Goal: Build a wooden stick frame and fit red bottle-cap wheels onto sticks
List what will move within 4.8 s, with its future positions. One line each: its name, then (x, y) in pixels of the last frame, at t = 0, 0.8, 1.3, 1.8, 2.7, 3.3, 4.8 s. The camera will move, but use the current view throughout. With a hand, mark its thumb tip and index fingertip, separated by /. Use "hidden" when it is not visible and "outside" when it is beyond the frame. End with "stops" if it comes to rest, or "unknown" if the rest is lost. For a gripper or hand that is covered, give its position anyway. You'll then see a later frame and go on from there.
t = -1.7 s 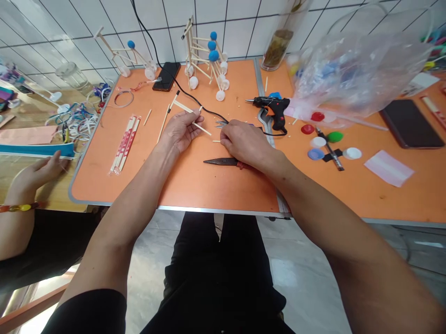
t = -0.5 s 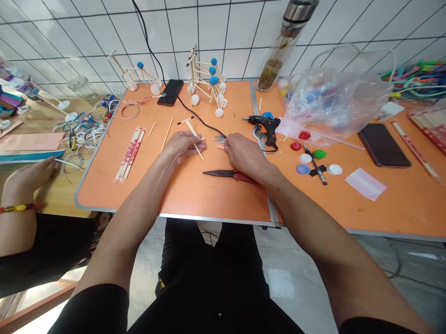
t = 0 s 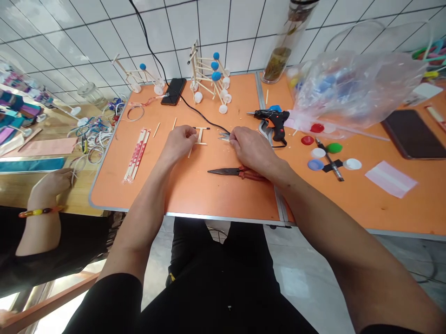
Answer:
T-shaped wooden stick frame with black tips: (197, 138) (201, 152) stops
short wooden stick: (227, 141) (214, 131) (209, 131) (209, 128) (206, 124) stops
black hot glue gun: (275, 119) (275, 119) (272, 115) (266, 112) (248, 104) (244, 106) (242, 106)
left hand: (197, 139)/(198, 138) (223, 128)/(215, 136) (218, 125)/(210, 132) (215, 127)/(213, 131) (214, 120)/(212, 124) stops
right hand: (234, 141)/(230, 142) (226, 136)/(221, 134) (272, 129)/(280, 114) unknown

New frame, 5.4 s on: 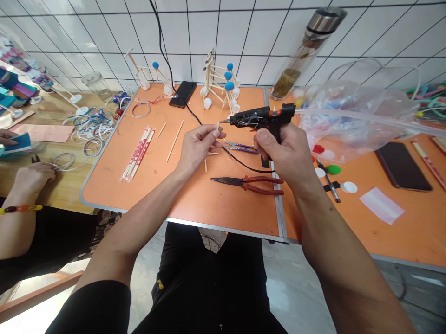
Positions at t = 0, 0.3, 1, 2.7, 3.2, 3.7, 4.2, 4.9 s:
T-shaped wooden stick frame with black tips: (207, 159) (207, 159) (207, 159) (207, 159) (207, 159) (207, 159) (209, 147) (213, 141)
short wooden stick: (217, 130) (217, 130) (217, 130) hidden (225, 132) (235, 137) (231, 144) (222, 142)
black hot glue gun: (263, 120) (264, 119) (264, 119) (284, 122) (281, 131) stops
left hand: (224, 126)/(223, 130) (222, 127)/(223, 131) (222, 128)/(223, 131) (220, 128)/(216, 131) (236, 136)/(223, 142) (225, 134)/(217, 139) (203, 154)/(203, 154) (208, 148)/(210, 151)
right hand: (255, 127)/(260, 143) (255, 127)/(260, 144) (253, 126)/(259, 145) (273, 134)/(277, 131) (234, 138)/(233, 138) (232, 136)/(235, 141) (233, 149)/(229, 148) (225, 143)/(226, 146)

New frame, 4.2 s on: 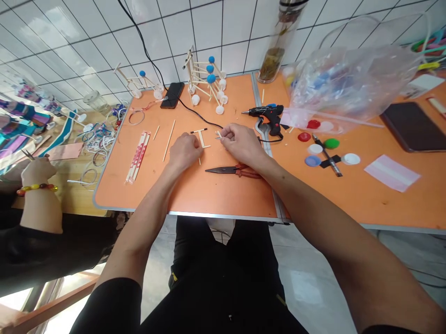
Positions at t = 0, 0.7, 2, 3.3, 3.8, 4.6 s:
T-shaped wooden stick frame with black tips: (201, 142) (202, 135) (201, 133) (197, 132) stops
short wooden stick: (221, 135) (212, 135) (217, 134) stops
left hand: (198, 149)/(197, 150) (201, 143)/(202, 145) (218, 134)/(212, 138) stops
right hand: (224, 140)/(220, 139) (215, 135)/(217, 138) (217, 135)/(216, 135) (218, 138)/(218, 140) stops

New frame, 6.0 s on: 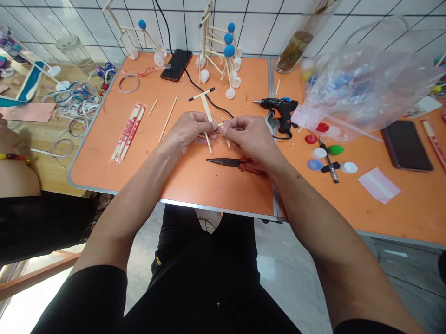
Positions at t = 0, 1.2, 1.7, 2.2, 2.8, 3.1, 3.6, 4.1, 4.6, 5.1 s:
right hand: (218, 129)/(224, 134) (209, 127)/(223, 133) (210, 127)/(224, 133) (209, 128)/(224, 124) stops

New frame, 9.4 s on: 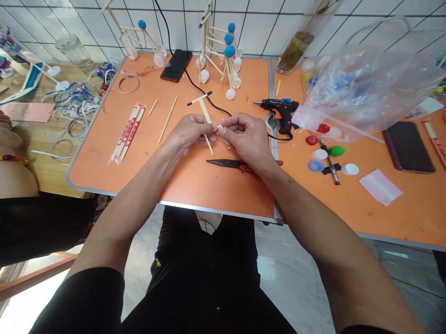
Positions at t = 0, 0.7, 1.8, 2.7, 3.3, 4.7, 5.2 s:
T-shaped wooden stick frame with black tips: (208, 119) (207, 120) (207, 118) (206, 116) (206, 116) (206, 116) (223, 126)
short wooden stick: (224, 136) (223, 137) (223, 138) (223, 134) (223, 135) (224, 133) (224, 154)
left hand: (219, 130)/(217, 129) (218, 130)/(217, 129) (216, 129)/(214, 129) (217, 125)/(214, 126) (218, 125)/(214, 127) (216, 111)/(213, 122) (241, 123)/(224, 139)
right hand: (211, 129)/(222, 128) (212, 131)/(222, 129) (224, 124)/(223, 126) (229, 126)/(220, 123) (225, 127)/(217, 125) (222, 121)/(224, 122) (220, 110)/(225, 127)

